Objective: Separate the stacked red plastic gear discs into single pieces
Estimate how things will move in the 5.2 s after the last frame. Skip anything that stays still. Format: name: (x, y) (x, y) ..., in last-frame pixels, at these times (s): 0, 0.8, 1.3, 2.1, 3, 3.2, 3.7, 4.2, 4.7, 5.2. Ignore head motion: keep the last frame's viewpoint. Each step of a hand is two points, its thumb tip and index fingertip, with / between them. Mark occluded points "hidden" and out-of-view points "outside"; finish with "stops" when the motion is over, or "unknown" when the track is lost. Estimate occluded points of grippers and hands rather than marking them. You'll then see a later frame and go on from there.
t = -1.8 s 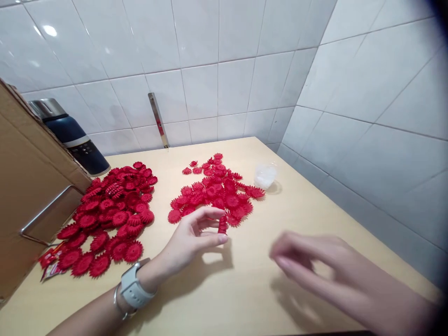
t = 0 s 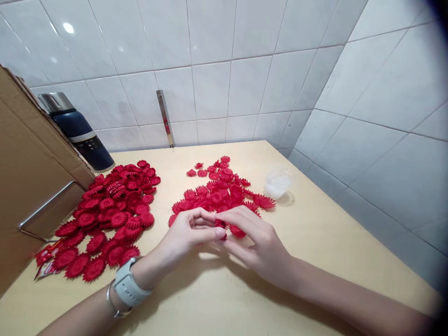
stack of red gear discs: (221, 229) (225, 233) (228, 222) (230, 236) (231, 234) (230, 231) (201, 228) (221, 247) (210, 243) (212, 244)
red gear disc: hidden hidden hidden hidden hidden hidden (241, 219) (233, 232) (232, 234) (236, 237)
left hand: (228, 234)/(221, 225) (233, 246)/(231, 226) (227, 232)/(226, 229) (232, 236)/(232, 236) (227, 237)/(230, 240) (225, 232)/(227, 236) (207, 209)/(206, 212) (234, 234)/(235, 234) (228, 230)/(224, 233) (230, 235)/(228, 249)
right hand: (224, 235)/(215, 222) (227, 235)/(233, 241) (231, 224)/(240, 230) (231, 233)/(239, 245) (235, 239)/(241, 243) (240, 236)/(248, 240) (250, 217)/(256, 224) (239, 231)/(245, 238) (229, 232)/(245, 253) (229, 233)/(244, 255)

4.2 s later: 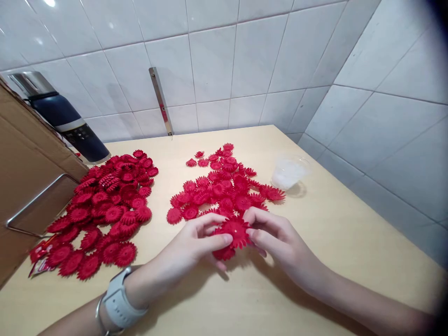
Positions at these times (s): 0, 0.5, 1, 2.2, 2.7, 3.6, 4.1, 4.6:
stack of red gear discs: (223, 249) (209, 244) (212, 246) (214, 247) (212, 248) (207, 237) (206, 236) (208, 239)
left hand: (238, 235)/(239, 234) (231, 229)/(226, 232) (233, 235)/(231, 251) (235, 231)/(229, 249) (238, 242)/(240, 252) (230, 229)/(228, 240) (233, 232)/(232, 237) (231, 233)/(232, 243)
right hand: (244, 231)/(251, 239) (232, 232)/(251, 256) (232, 232)/(249, 258) (233, 228)/(255, 257) (232, 228)/(242, 244) (236, 225)/(243, 235) (234, 225)/(240, 234) (234, 237)/(234, 246)

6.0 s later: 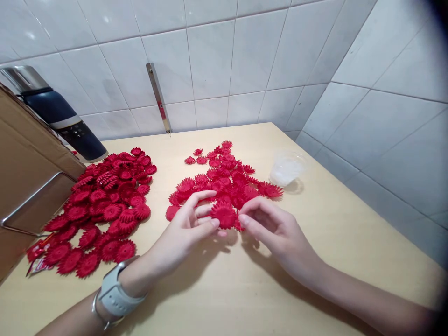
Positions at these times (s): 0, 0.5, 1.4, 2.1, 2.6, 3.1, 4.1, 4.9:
stack of red gear discs: (225, 216) (232, 219) (233, 225) (231, 230) (230, 231) (220, 228) (236, 265) (236, 265)
red gear disc: hidden hidden hidden hidden hidden (238, 221) (236, 228) (227, 233)
left hand: (223, 219)/(220, 195) (231, 228)/(226, 212) (238, 241)/(233, 220) (241, 246)/(228, 241) (226, 236)/(222, 238) (216, 225)/(207, 229) (237, 235)/(237, 225) (231, 221)/(231, 255)
right hand: (238, 217)/(242, 222) (235, 231)/(241, 240) (235, 228)/(239, 239) (234, 238)/(239, 245) (235, 236)/(240, 240) (245, 217)/(249, 221) (240, 226)/(247, 236) (239, 254)/(230, 246)

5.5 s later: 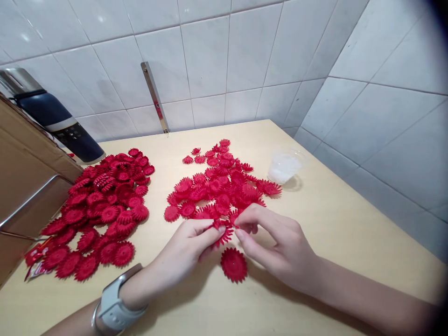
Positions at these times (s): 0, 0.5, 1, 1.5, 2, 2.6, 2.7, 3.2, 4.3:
red gear disc: (223, 231) (222, 231) (225, 235) (230, 235) (230, 235) (230, 237) (225, 233) (208, 215) (227, 223)
red gear disc: hidden hidden hidden hidden hidden hidden (233, 226) (247, 203) hidden
left hand: (227, 228)/(211, 253) (219, 231)/(209, 254) (215, 235)/(212, 255) (216, 236)/(216, 253) (219, 237)/(220, 252) (222, 234)/(214, 258) (214, 228)/(208, 251) (201, 213)/(194, 235) (222, 231)/(226, 231)
right hand: (239, 231)/(237, 234) (229, 234)/(233, 245) (233, 237)/(236, 242) (233, 232)/(238, 242) (232, 241)/(235, 242) (236, 248)/(239, 247) (239, 242)/(241, 241) (251, 195)/(253, 197) (231, 224)/(230, 232)

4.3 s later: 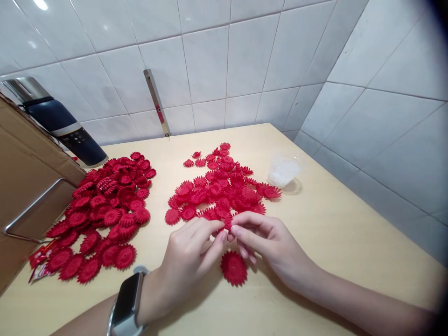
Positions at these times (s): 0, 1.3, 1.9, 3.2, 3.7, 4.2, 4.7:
stack of red gear discs: (234, 268) (234, 268) (234, 268) (234, 268) (236, 234) (224, 223) (226, 232)
left hand: (222, 235)/(226, 234) (229, 236)/(229, 234) (230, 235)/(232, 243) (195, 199)/(187, 186) (230, 234)/(232, 224) (232, 237)/(229, 213) (237, 250)/(233, 223)
right hand: (231, 227)/(230, 236) (230, 232)/(233, 239) (229, 233)/(233, 239) (236, 230)/(233, 224) (242, 226)/(235, 224) (239, 228)/(240, 226) (230, 241)/(234, 241)

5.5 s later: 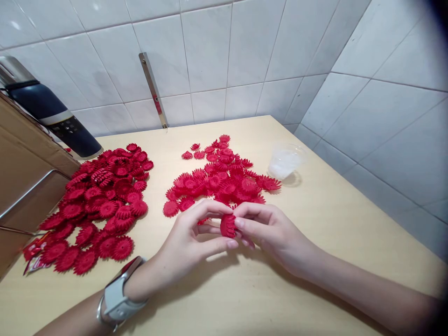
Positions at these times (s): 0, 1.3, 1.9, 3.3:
stack of red gear discs: (228, 226) (222, 217) (197, 216) (217, 260)
left hand: (239, 246)/(238, 217) (231, 229)/(219, 213) (211, 222)/(214, 213) (233, 230)/(236, 222)
right hand: (232, 222)/(236, 230) (229, 223)/(235, 230) (237, 212)/(245, 220) (230, 217)/(238, 226)

